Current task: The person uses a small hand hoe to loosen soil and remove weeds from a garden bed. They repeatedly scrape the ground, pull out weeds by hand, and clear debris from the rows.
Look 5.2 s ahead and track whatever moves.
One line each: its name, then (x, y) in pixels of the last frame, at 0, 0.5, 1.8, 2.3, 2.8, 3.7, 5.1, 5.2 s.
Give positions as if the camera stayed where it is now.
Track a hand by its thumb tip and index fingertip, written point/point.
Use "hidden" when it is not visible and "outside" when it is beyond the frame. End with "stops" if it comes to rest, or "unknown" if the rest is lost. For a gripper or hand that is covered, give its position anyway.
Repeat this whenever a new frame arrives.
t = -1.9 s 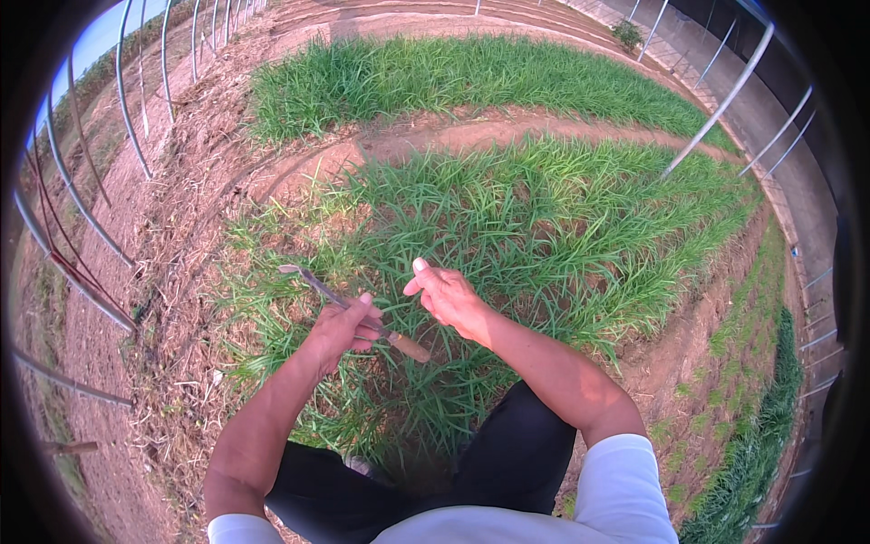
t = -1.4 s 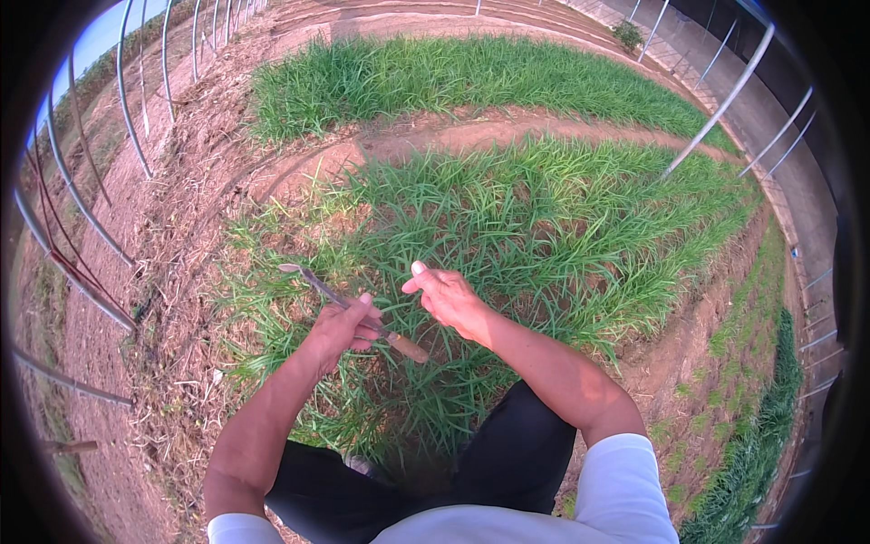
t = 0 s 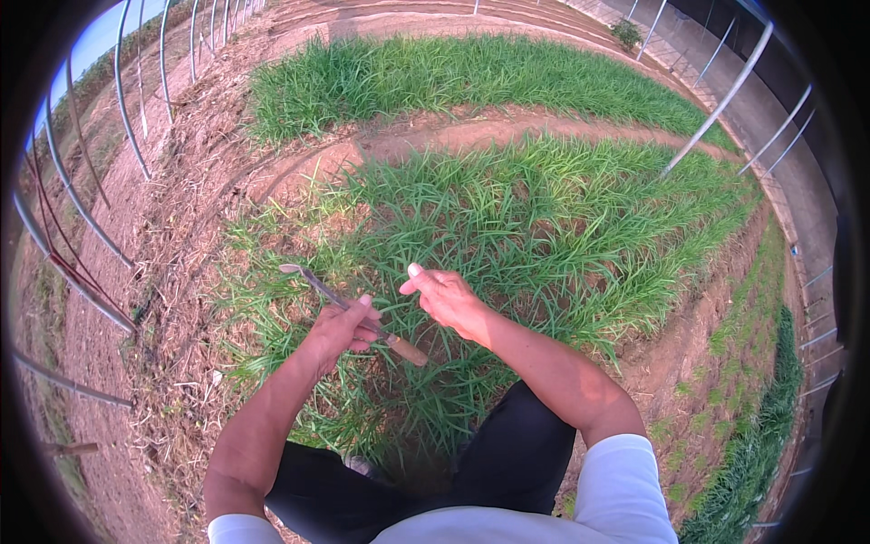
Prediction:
small hand hoe with wooden handle: (352, 311) (353, 308) (347, 311) (339, 310) (348, 306) (333, 306) (347, 302) (345, 297)
left hand: (366, 297)/(375, 318) (356, 287)/(372, 312) (350, 288)/(366, 312) (345, 289)/(360, 312) (354, 287)/(366, 312) (350, 289)/(363, 314) (343, 275)/(369, 302) (341, 270)/(372, 295)
right hand: (413, 266)/(403, 292) (391, 300)/(403, 319) unknown

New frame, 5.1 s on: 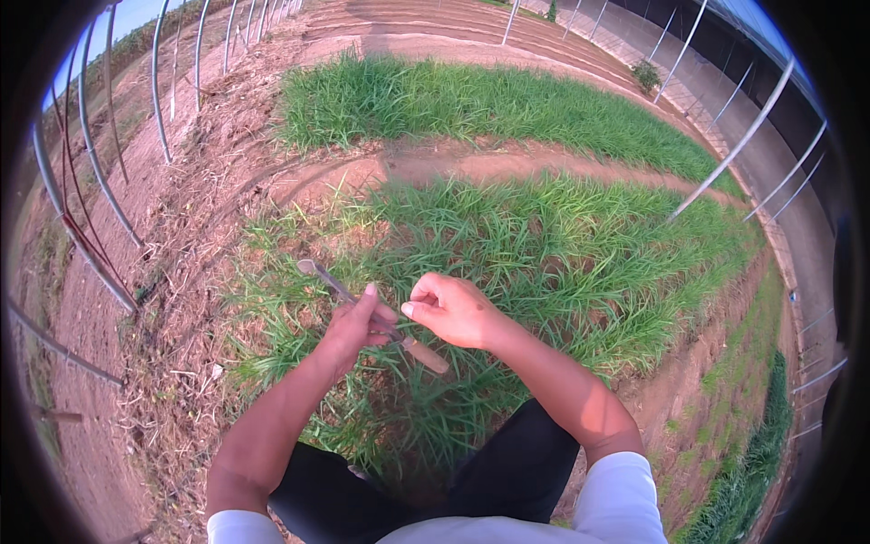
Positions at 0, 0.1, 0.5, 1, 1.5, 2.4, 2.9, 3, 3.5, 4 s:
small hand hoe with wooden handle: (370, 314) (369, 309) (409, 271) (490, 262) (409, 283) (399, 281) (397, 284) stops
left hand: (370, 288)/(390, 316) (369, 282)/(394, 310) (404, 313)/(404, 326) (385, 326)/(388, 327) (366, 328)/(374, 330) (382, 338)/(375, 342) (364, 334)/(361, 331) (368, 339)/(370, 329) (368, 370)/(373, 351) (372, 375)/(373, 356)
right hand: (405, 309)/(418, 300) (411, 332)/(424, 322) (424, 305)/(424, 312) (470, 279)/(473, 287) (410, 317)/(416, 313) (402, 315)/(414, 311) stops

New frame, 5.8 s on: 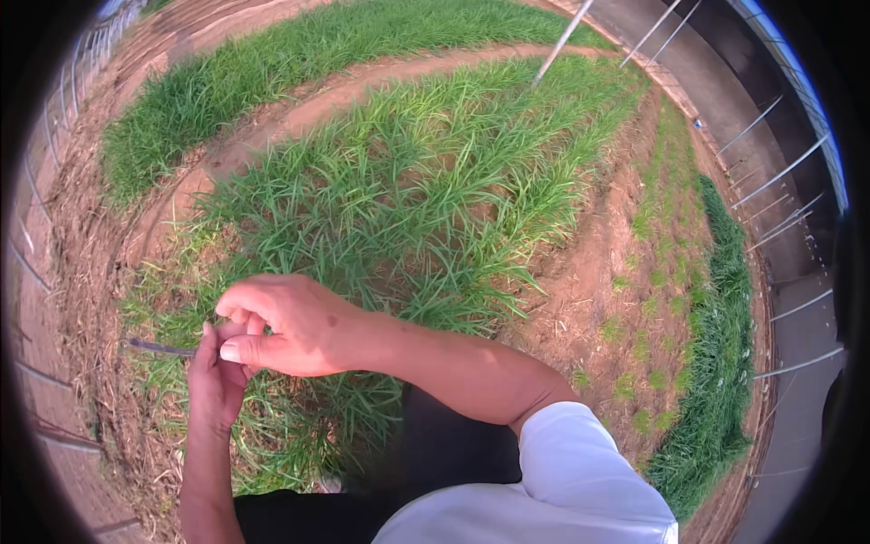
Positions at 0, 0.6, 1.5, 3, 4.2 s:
small hand hoe with wooden handle: (204, 354) (200, 355) (204, 356) (222, 345) (321, 216)
left hand: (207, 328)/(242, 327) (195, 324)/(221, 325) (197, 324)/(220, 330) (197, 311)/(237, 298) (176, 407)/(192, 409)
right hand: (242, 351)/(241, 315) (603, 318)/(476, 222) (620, 358)/(561, 283) (269, 375)/(265, 339) (334, 238)/(326, 233)

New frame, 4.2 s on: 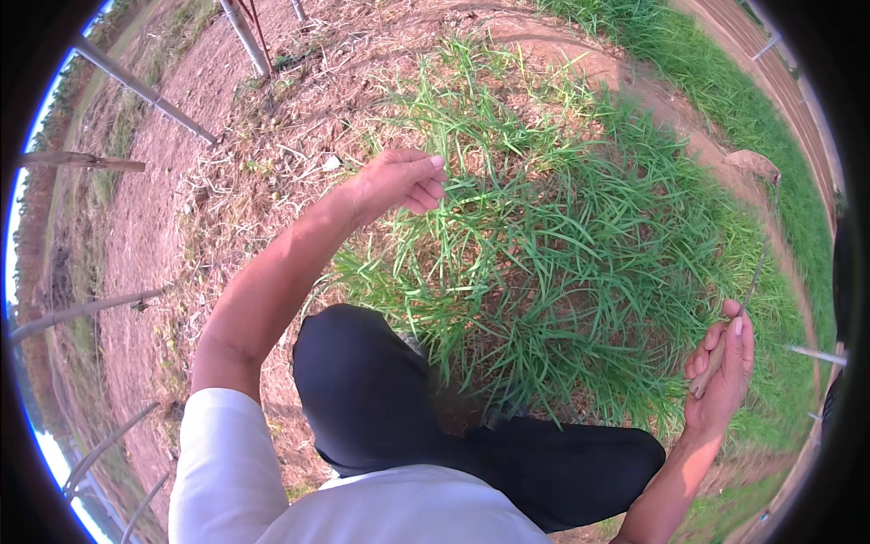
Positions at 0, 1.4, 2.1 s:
small hand hoe with wooden handle: (746, 296) (730, 341) (728, 337)
left hand: (439, 160)/(442, 179) (394, 242)/(395, 235) (379, 232)/(376, 229)
right hand: (737, 319)/(729, 301) (727, 358)/(722, 353) (725, 352)/(718, 348)

